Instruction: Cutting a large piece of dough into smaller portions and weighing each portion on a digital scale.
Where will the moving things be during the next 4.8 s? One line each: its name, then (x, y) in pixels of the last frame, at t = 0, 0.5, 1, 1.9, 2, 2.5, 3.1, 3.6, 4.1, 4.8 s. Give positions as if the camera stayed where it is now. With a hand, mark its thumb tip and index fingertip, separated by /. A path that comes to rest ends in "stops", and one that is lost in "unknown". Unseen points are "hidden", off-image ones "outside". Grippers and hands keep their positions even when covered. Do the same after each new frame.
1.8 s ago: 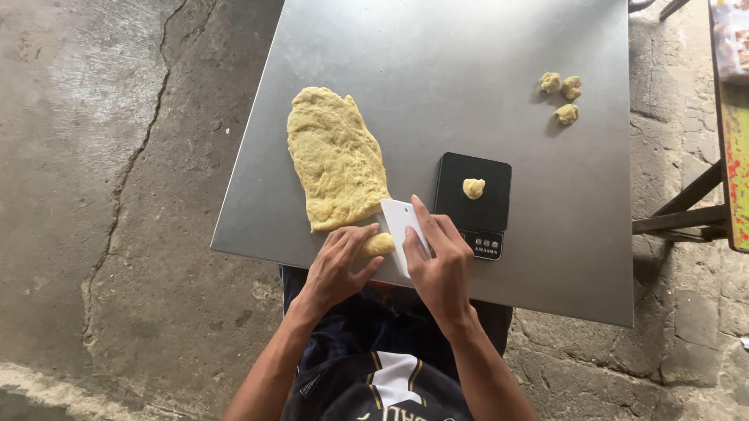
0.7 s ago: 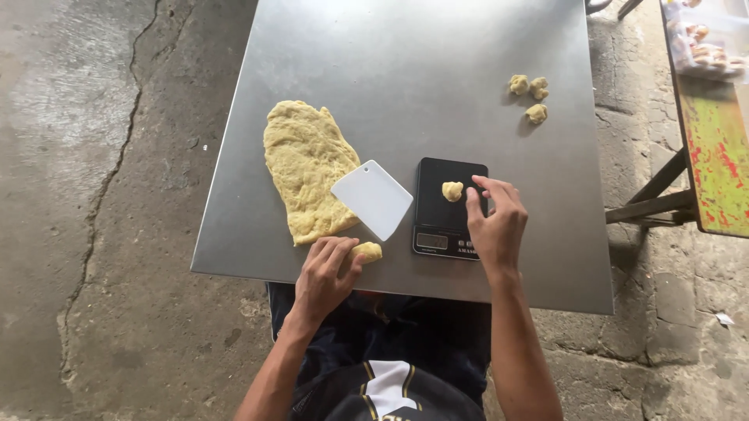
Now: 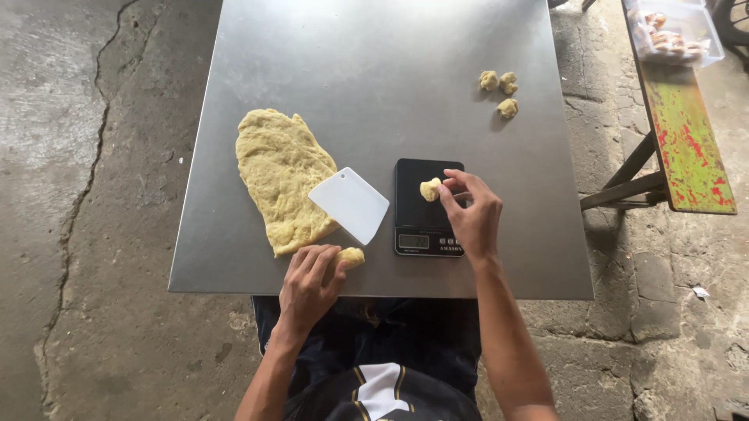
small yellow dough ball: (431, 189) (428, 189) (461, 175) (471, 189) (477, 189) (481, 185) (513, 132) stops
yellow dough strip: (345, 257) (347, 257) (347, 258) (347, 257) (347, 257) (348, 256) (349, 258) (349, 257) (360, 253) (376, 247)
left hand: (345, 260)/(340, 249) (347, 259)/(343, 250) (345, 259)/(342, 251) (343, 258)/(341, 251) (343, 257)/(342, 251) (343, 257)/(343, 250) (345, 258)/(343, 251) (346, 258)/(345, 251) (367, 263)/(373, 255) (383, 253)/(389, 250)
right hand: (438, 187)/(444, 171) (424, 196)/(426, 181) (472, 178)/(469, 165) (472, 197)/(484, 178) (475, 195)/(484, 177) (476, 190)/(483, 169) (510, 127)/(518, 125) (511, 133)/(519, 121) (506, 132)/(515, 120) (505, 129)/(516, 120)

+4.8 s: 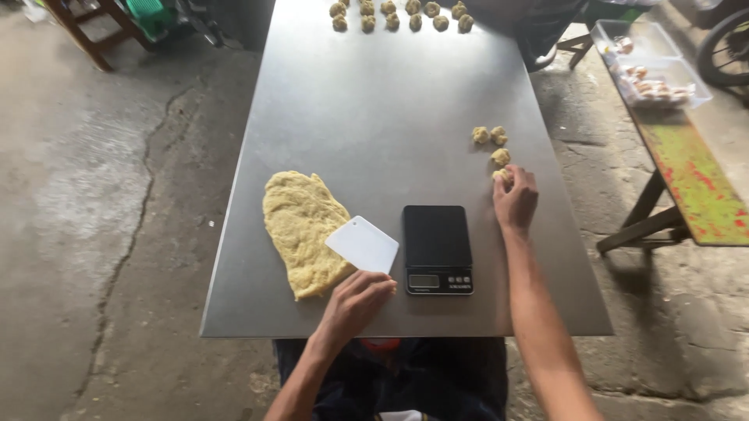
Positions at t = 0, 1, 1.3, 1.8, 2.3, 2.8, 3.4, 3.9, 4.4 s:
left hand: (392, 289)/(397, 287) (391, 299)/(399, 288) (391, 297)/(397, 289) (392, 297)/(396, 291) (391, 297)/(396, 290) (392, 296)/(396, 287) (392, 296)/(396, 289) (392, 297)/(396, 289) (381, 301)/(388, 287)
right hand: (499, 176)/(508, 168) (499, 179)/(506, 172) (497, 182)/(506, 173) (504, 182)/(509, 173) (504, 178)/(508, 170) (502, 183)/(513, 175) (506, 180)/(515, 173) (503, 178)/(515, 170) (504, 202)/(516, 195)

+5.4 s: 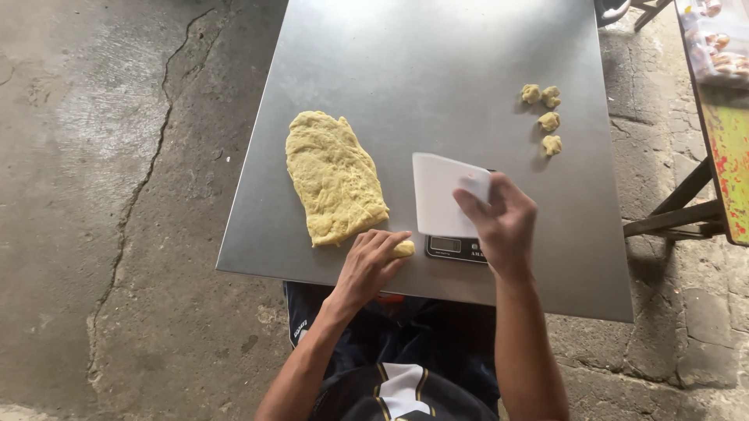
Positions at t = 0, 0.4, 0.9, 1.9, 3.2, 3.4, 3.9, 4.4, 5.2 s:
white plastic dough scraper: (452, 196) (444, 259) (417, 240) (410, 232) (415, 244) (408, 243) (396, 233) stops
left hand: (406, 260)/(410, 233) (407, 262)/(411, 245) (407, 260)/(406, 241) (407, 257)/(411, 243) (401, 257)/(402, 248) (401, 254)/(402, 248) (396, 251)/(400, 249) (397, 259)/(396, 246) (400, 257)/(397, 243)
right hand: (456, 193)/(467, 189) (451, 248)/(451, 220) (426, 249)/(426, 209) (419, 245)/(414, 211) (423, 245)/(421, 207) (416, 247)/(412, 209) (406, 248)/(397, 214) (406, 247)/(398, 214) (405, 240)/(399, 205)

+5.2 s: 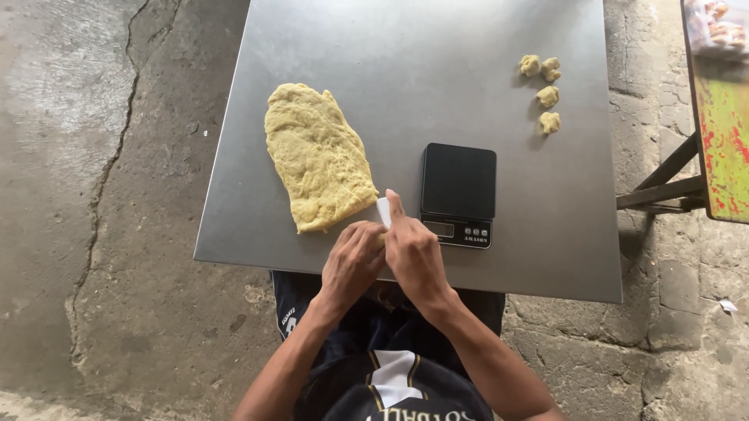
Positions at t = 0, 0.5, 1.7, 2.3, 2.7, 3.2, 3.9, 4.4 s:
white plastic dough scraper: (385, 215) (385, 219) (556, 212) (555, 209) (548, 209) (550, 212) (528, 246) (500, 214)
yellow dough chunk: hidden (399, 228) (399, 229) (450, 193) (452, 179) stops
left hand: (389, 244)/(386, 230) (389, 241)/(384, 225) (402, 241)/(408, 213) (461, 203)/(467, 184) (450, 196)/(454, 175) (383, 262)/(388, 237) (385, 240)/(388, 228) (387, 243)/(392, 231)
right hand: (395, 228)/(388, 192) (395, 244)/(385, 213) (567, 211)/(607, 200) (568, 206)/(603, 195) (562, 206)/(594, 193) (564, 215)/(605, 205) (555, 241)/(537, 231) (522, 202)/(509, 196)

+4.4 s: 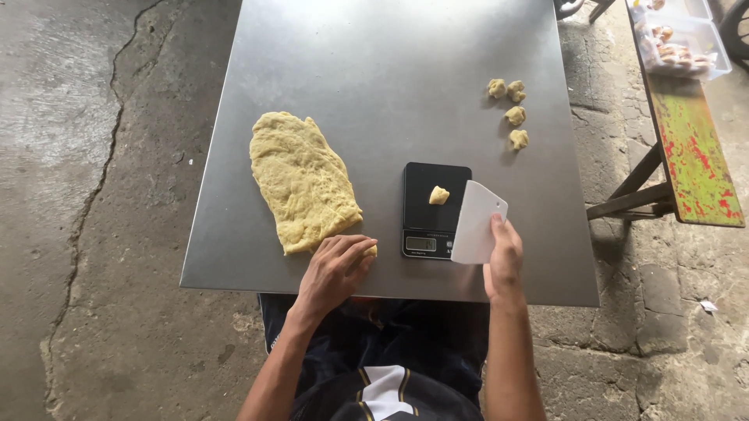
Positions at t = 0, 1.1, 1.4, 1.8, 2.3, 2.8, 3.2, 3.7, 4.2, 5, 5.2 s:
white plastic dough scraper: (477, 223) (404, 263) (393, 263) (392, 257) (382, 251) (383, 256) (383, 254) (378, 242) (380, 248) (383, 247) (377, 239)
right hand: (497, 211)/(486, 206) (407, 271)/(423, 226) (396, 272)/(406, 227) (398, 264)/(405, 223) (388, 260)/(393, 221) (390, 270)/(392, 229) (390, 269)/(391, 227) (385, 254)/(386, 213) (389, 264)/(387, 223) (390, 260)/(389, 218) (387, 255)/(381, 212)

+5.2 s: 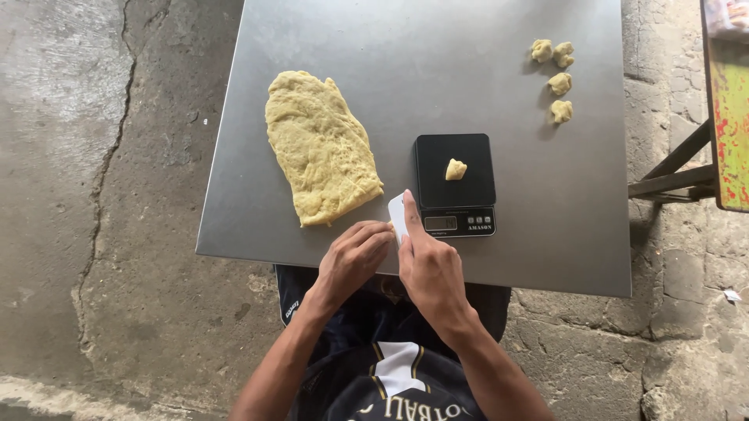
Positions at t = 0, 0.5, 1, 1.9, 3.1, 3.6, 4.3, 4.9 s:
white plastic dough scraper: (399, 222) (398, 222) (394, 222) (391, 225) (391, 225) (398, 237) (515, 219) (544, 210)
tiny yellow dough piece: hidden hidden hidden hidden hidden hidden (401, 227) (449, 168)
left hand: (388, 238)/(395, 236) (387, 237)/(394, 236) (390, 235)/(396, 234) (386, 234)/(385, 234) (384, 235)/(384, 226) (387, 236)/(386, 217) (409, 237)/(407, 210) (446, 174)/(458, 159)
right hand: (408, 240)/(405, 193) (409, 242)/(405, 194) (404, 246)/(400, 200) (404, 259)/(400, 217) (408, 263)/(398, 225) (412, 263)/(404, 223) (517, 225)/(572, 199) (543, 215)/(601, 206)

